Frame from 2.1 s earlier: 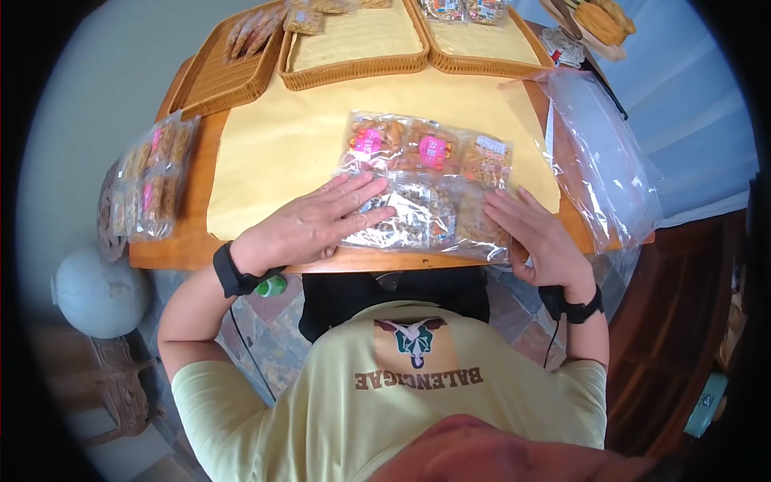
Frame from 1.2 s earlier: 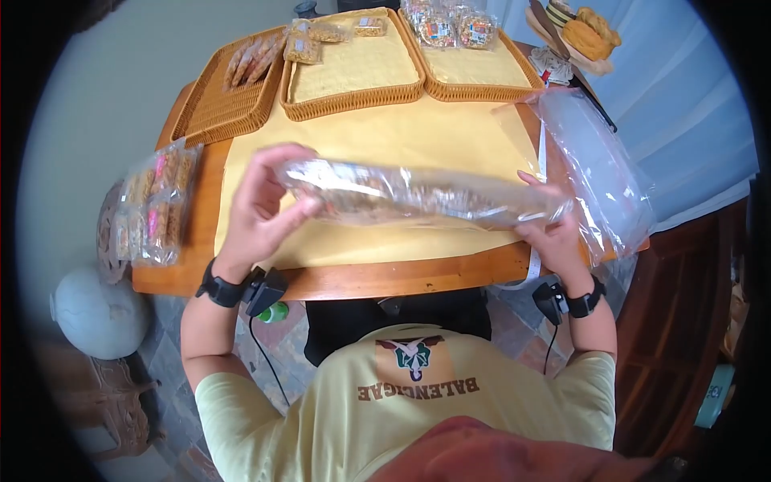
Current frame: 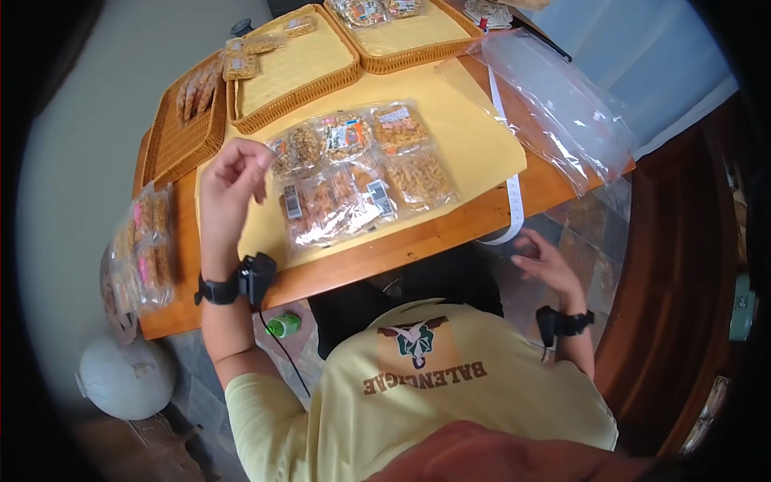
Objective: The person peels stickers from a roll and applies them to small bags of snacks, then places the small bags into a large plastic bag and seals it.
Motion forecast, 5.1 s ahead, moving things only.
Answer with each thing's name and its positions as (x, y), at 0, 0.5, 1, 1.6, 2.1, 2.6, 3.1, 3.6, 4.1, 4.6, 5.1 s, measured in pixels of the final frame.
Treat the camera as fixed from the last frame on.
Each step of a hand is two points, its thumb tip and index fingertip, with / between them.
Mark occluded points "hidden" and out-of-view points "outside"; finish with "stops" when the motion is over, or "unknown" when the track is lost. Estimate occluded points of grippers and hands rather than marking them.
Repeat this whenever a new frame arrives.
white sticker strip: (514, 199) (519, 246) (491, 243) (474, 235) (460, 223) (462, 214) (504, 191) stops
small white sticker: hidden hidden hidden hidden (434, 267) (435, 256) (390, 215) (340, 170) (361, 183) (373, 189) (366, 191)
left hand: (267, 160)/(270, 158) (452, 321)/(456, 284) (450, 295)/(451, 284) (430, 270)/(431, 263) (427, 265)/(431, 258) (427, 270)/(430, 263) (329, 226)/(329, 203) (324, 181)/(322, 169) (349, 181)/(350, 183) (356, 183)/(365, 192) (343, 181)/(362, 193)
right hand: (518, 249)/(515, 244) (510, 250)/(476, 256) (493, 236)/(466, 242) (458, 277)/(458, 267) (442, 270)/(441, 254) (452, 255)/(446, 243) (371, 189)/(377, 193) (339, 157)/(342, 170) (378, 170)/(373, 164) (396, 198)/(383, 182) (396, 203)/(380, 187)

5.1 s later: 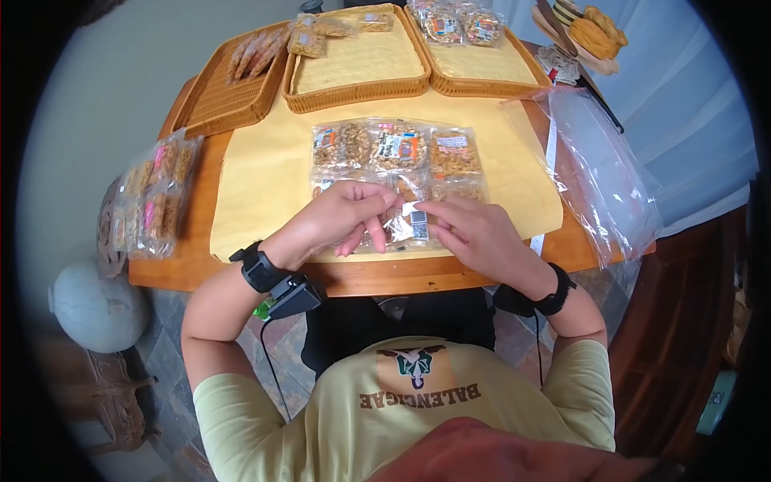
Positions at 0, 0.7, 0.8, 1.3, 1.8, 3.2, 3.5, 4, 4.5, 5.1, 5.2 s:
small red and grey stamp: (553, 75) (553, 75) (553, 75) (553, 75) hidden (408, 160) (395, 157) (442, 165) (429, 191) (417, 200) (426, 192)
grey stamp cap: hidden hidden hidden hidden hidden (373, 173) (363, 162) (339, 142) hidden hidden hidden
left hand: (390, 192)/(403, 209) (395, 228)/(405, 199) (393, 236)/(408, 210) (346, 159)/(359, 152) (329, 152)/(339, 153) (381, 179)/(389, 164) (362, 169)/(362, 151) (340, 121)/(337, 136) (359, 139)/(350, 150) (365, 142)/(355, 154) (365, 142)/(362, 150)
right hand: (436, 229)/(425, 209) (433, 233)/(422, 214) (437, 231)/(424, 210) (565, 96)/(563, 92) (544, 72)/(548, 70) (396, 166)/(393, 164) (381, 162)/(380, 156) (420, 178)/(420, 169) (405, 200)/(412, 190) (403, 204)/(410, 195) (409, 198)/(413, 186)

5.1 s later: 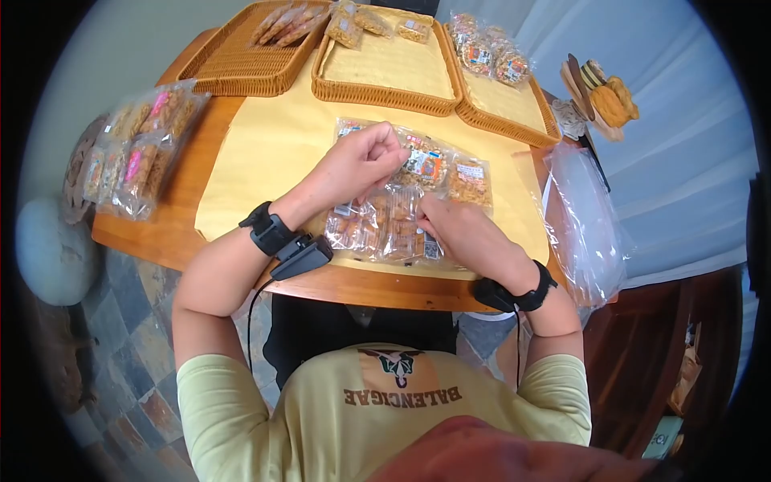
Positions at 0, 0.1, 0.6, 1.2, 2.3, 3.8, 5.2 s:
small red and grey stamp: (423, 218) (434, 213) (456, 153) (440, 212) (426, 218) (452, 176) (568, 127)
grey stamp cap: hidden hidden (401, 152) hidden hidden (414, 162) hidden
left hand: (407, 154)/(392, 163) (407, 154)/(399, 161) (411, 154)/(411, 139) (410, 161)/(403, 162) (415, 162)/(405, 165) (413, 170)/(414, 154) (378, 126)/(380, 125)
right hand: (422, 223)/(429, 215) (431, 218)/(436, 207) (458, 154)/(448, 146) (432, 220)/(434, 212) (419, 225)/(426, 211) (444, 176)/(439, 163) (562, 127)/(564, 129)

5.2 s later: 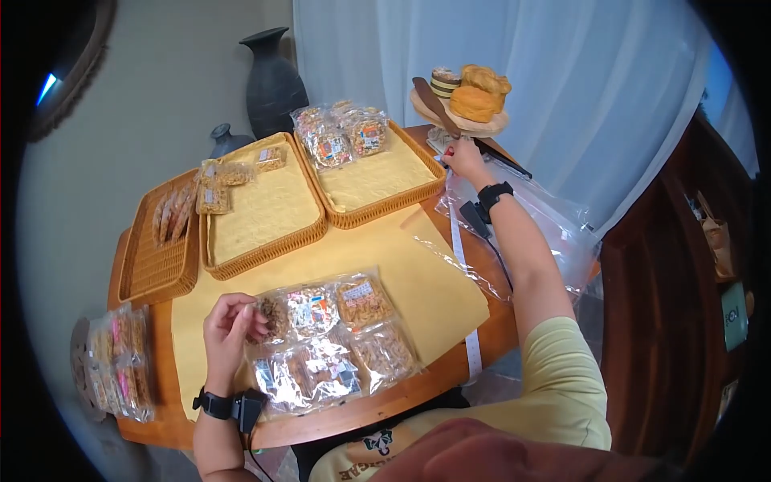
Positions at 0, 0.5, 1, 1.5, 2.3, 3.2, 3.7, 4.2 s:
large clear bag filled with snack packets: (329, 337) (329, 337) (319, 339) (282, 389) (116, 349) (112, 361) stops
small white sticker: (342, 367) (342, 367) (322, 395) (303, 420) (107, 369) hidden hidden hidden
empty clear plastic bag: (530, 235) (530, 235) (530, 235) (530, 235) (530, 235) (530, 235) (514, 237) (533, 241)
left hand: (249, 306)/(252, 301) (229, 305)/(223, 306) (261, 327)/(258, 329) (215, 359)/(217, 351) (83, 346)/(73, 330) (145, 368)/(137, 342) (322, 353)/(330, 337) (304, 333)/(314, 323)
right hand: (444, 157)/(447, 156) (461, 168)/(461, 164) (363, 288)/(372, 290) (329, 347)/(328, 332) (106, 307)/(119, 315) (309, 339)/(302, 310) (586, 251)/(590, 256) (609, 225)/(599, 230)

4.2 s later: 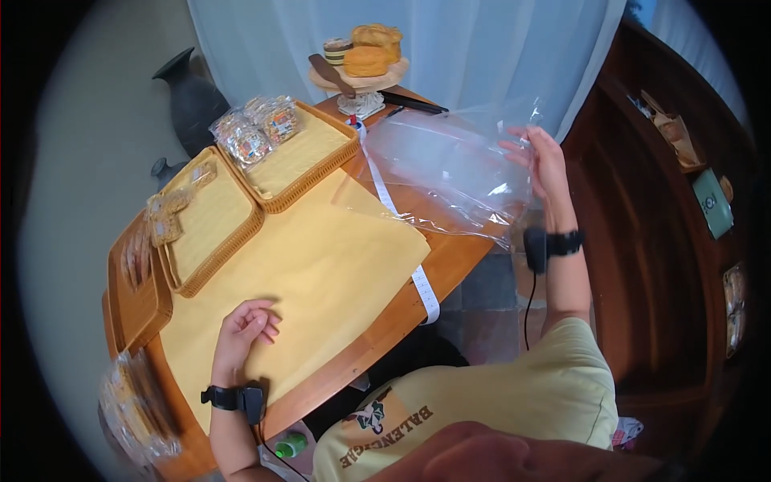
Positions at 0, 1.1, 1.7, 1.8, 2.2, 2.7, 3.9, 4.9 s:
empty clear plastic bag: (455, 169) (209, 239) (243, 264) (243, 263) (233, 244) (245, 252) (237, 259) (257, 265)
small white sticker with red mark: hidden (240, 287) (245, 298) (244, 298) (236, 300) (232, 296) (241, 305) (248, 314)
left hand: (264, 315)/(271, 304) (191, 304)/(172, 282) (257, 326)/(232, 307) (266, 332)/(232, 302) (237, 317)/(235, 301) (226, 308)/(236, 304) (240, 316)/(234, 311) (244, 319)/(246, 317)
right hand: (526, 131)/(517, 139) (266, 287)/(252, 276) (269, 296)/(266, 291) (268, 296)/(263, 291) (266, 307)/(248, 287) (276, 298)/(262, 287) (274, 311)/(252, 298) (277, 314)/(261, 307)

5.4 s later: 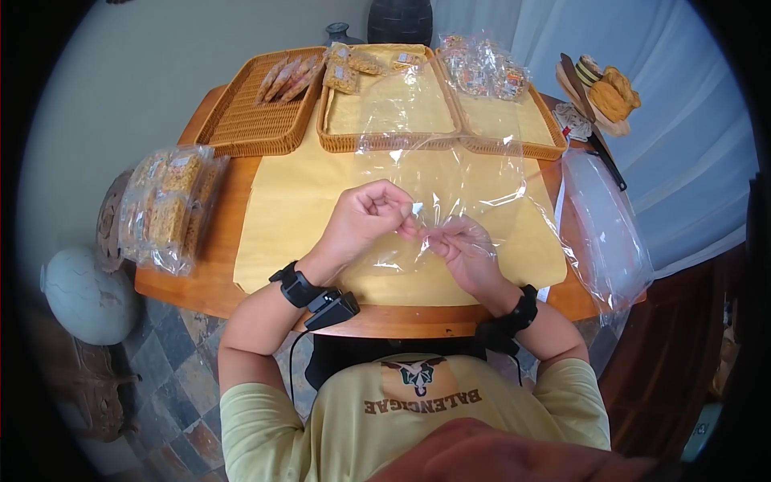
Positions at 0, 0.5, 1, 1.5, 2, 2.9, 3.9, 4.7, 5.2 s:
empty clear plastic bag: (440, 163) (431, 162) (434, 179) (428, 177) (422, 173) (370, 242) (375, 232) (387, 233) (382, 240)
small white sticker with red mark: (417, 207) (398, 191) (419, 220) (425, 251) (427, 255) (412, 118) hidden hidden hidden
left hand: (406, 208)/(411, 208) (390, 193)/(393, 191) (408, 224)/(411, 219) (417, 251)/(417, 244) (414, 256)/(417, 250) (402, 127)/(404, 117) (423, 216)/(424, 207) (417, 235)/(427, 225) (415, 236)/(426, 226)
right hand: (450, 234)/(443, 230) (462, 220)/(444, 200) (453, 216)/(445, 216) (479, 199)/(456, 196) (449, 215)/(446, 209) (432, 255)/(419, 248) (432, 237)/(433, 232) (437, 236)/(434, 236) (434, 236)/(428, 234)

